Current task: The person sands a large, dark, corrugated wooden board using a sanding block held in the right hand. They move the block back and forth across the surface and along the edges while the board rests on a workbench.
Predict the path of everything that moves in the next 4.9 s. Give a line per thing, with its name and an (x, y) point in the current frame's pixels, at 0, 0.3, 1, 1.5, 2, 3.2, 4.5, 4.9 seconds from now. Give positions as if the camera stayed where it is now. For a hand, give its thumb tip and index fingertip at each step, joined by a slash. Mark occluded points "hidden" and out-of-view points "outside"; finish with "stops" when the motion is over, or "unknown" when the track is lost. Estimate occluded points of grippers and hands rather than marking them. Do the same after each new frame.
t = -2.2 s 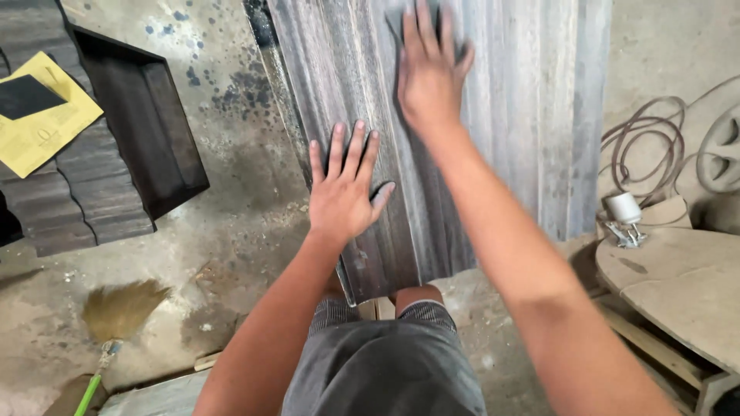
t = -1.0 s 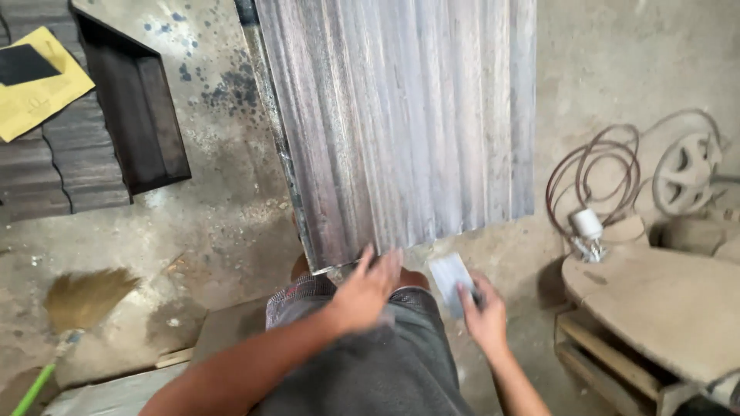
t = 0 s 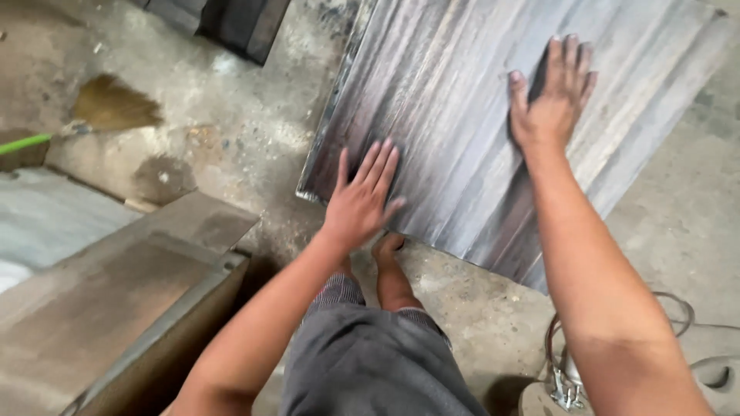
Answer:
small grey sanding block: (372, 168) (406, 103) (392, 150) (378, 185) (410, 114) hidden outside outside
left hand: (407, 201)/(396, 153) (444, 172)/(418, 94) (433, 206)/(411, 127) (417, 238)/(393, 162) (452, 171)/(430, 90) unknown

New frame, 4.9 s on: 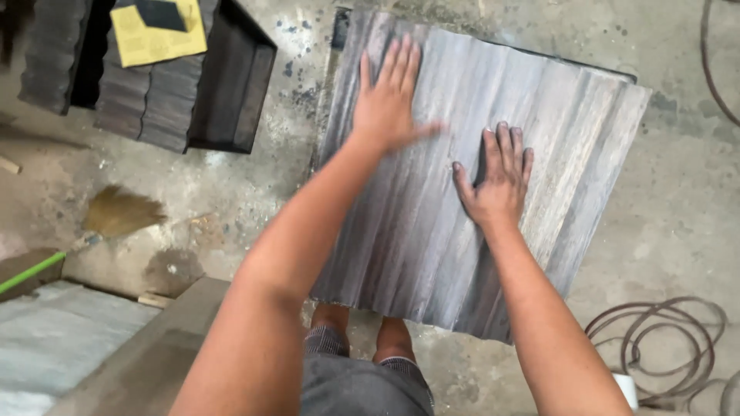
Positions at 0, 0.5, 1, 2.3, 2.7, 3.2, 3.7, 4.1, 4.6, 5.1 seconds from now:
small grey sanding block: (400, 67) (390, 97) (396, 42) (395, 31) (388, 64) (392, 85) (407, 51) (400, 67) (410, 35) (403, 82)
left hand: (451, 129)/(415, 52) (438, 160)/(407, 80) (452, 109)/(412, 32) (453, 105)/(412, 24) (444, 123)/(406, 42) (448, 139)/(410, 65) (463, 112)/(422, 38) (459, 121)/(419, 49) (470, 97)/(427, 26) (460, 125)/(419, 56)

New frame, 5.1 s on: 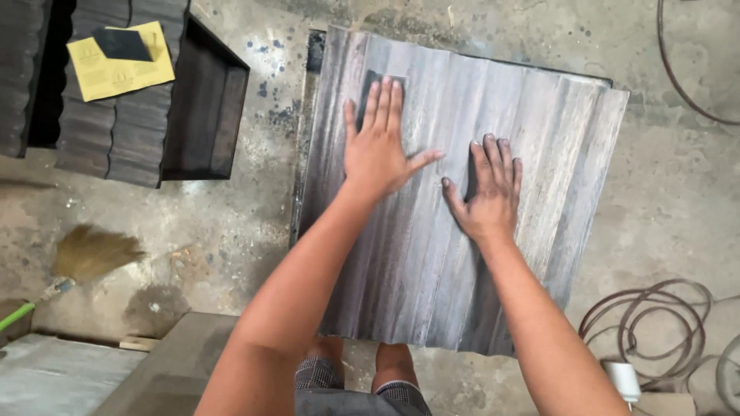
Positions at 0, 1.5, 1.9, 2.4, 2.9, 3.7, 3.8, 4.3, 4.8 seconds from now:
small grey sanding block: (383, 101) hidden (356, 328) (321, 316) (315, 317) (306, 318) (315, 313) (311, 319) (312, 279)
left hand: (446, 141)/(397, 73) (423, 100)/(408, 95) (386, 385)/(379, 328) (337, 348)/(336, 302) (376, 109)/(377, 68) (314, 364)/(312, 313) (327, 351)/(315, 298) (352, 354)/(307, 295) (351, 317)/(310, 259)

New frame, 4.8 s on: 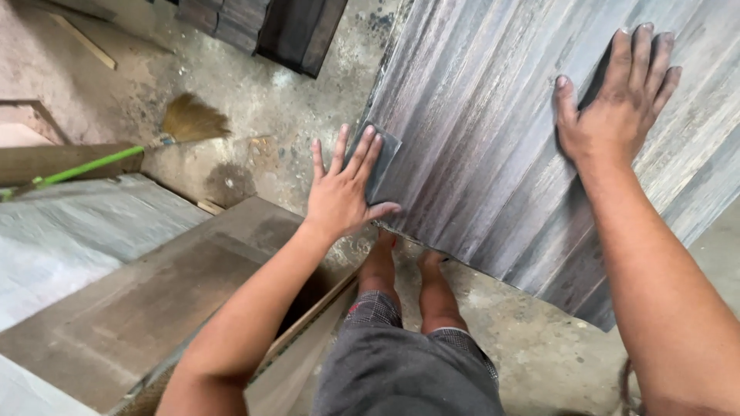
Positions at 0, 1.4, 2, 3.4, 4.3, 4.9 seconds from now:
small grey sanding block: (375, 158) (355, 187) (371, 157) (373, 152) (376, 170) (359, 200)
left hand: (402, 210)/(378, 137) (386, 253)/(367, 175) (403, 226)/(381, 145) (407, 215)/(386, 140) (407, 233)/(383, 153) (389, 256)/(370, 182)

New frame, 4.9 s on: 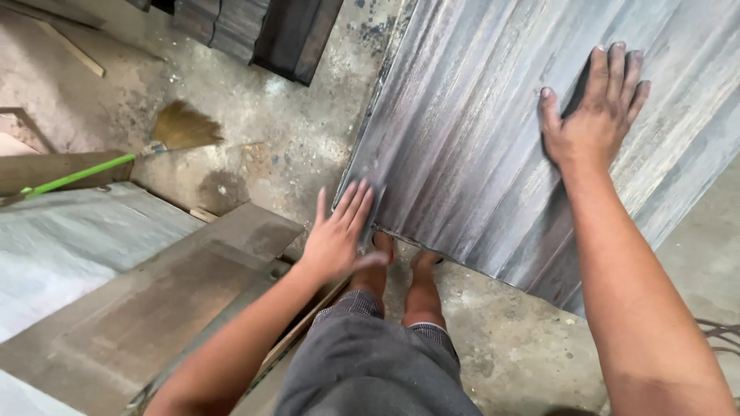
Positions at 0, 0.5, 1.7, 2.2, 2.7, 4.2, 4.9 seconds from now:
small grey sanding block: (361, 208) (355, 194) (346, 223) (340, 213) (340, 216) (366, 182) (363, 188)
left hand: (391, 260)/(371, 190) (395, 250)/(373, 174) (309, 147)/(357, 161) (424, 104)/(459, 44) (423, 106)/(455, 50) stops
right hand: (548, 91)/(598, 50) (546, 91)/(596, 51) (320, 234)/(351, 216) (317, 216)/(344, 202) (322, 216)/(345, 198) (345, 175)/(373, 160) (340, 184)/(364, 168)

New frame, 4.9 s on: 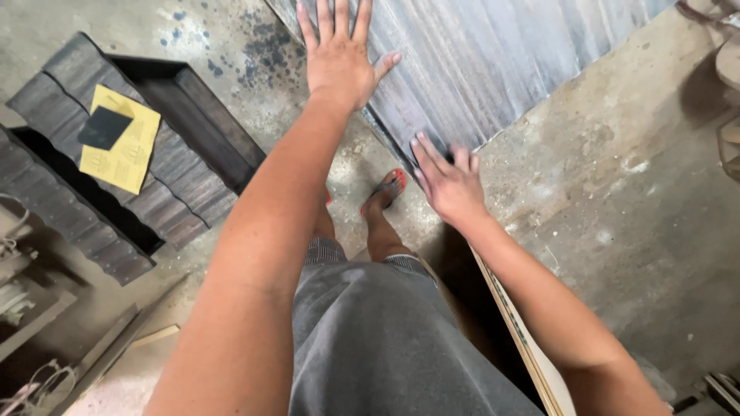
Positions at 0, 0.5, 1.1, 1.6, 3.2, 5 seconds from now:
small grey sanding block: (431, 154) (427, 145) (434, 164) (427, 162) (426, 164) (409, 145)
left hand: (401, 51)/outside (401, 51)/outside (402, 53)/outside (402, 52)/outside (401, 50)/outside outside
right hand: (415, 173)/(414, 143) (411, 168)/(411, 137) (421, 179)/(419, 152) (405, 198)/(414, 159) (406, 193)/(411, 158) (374, 172)/(396, 125)

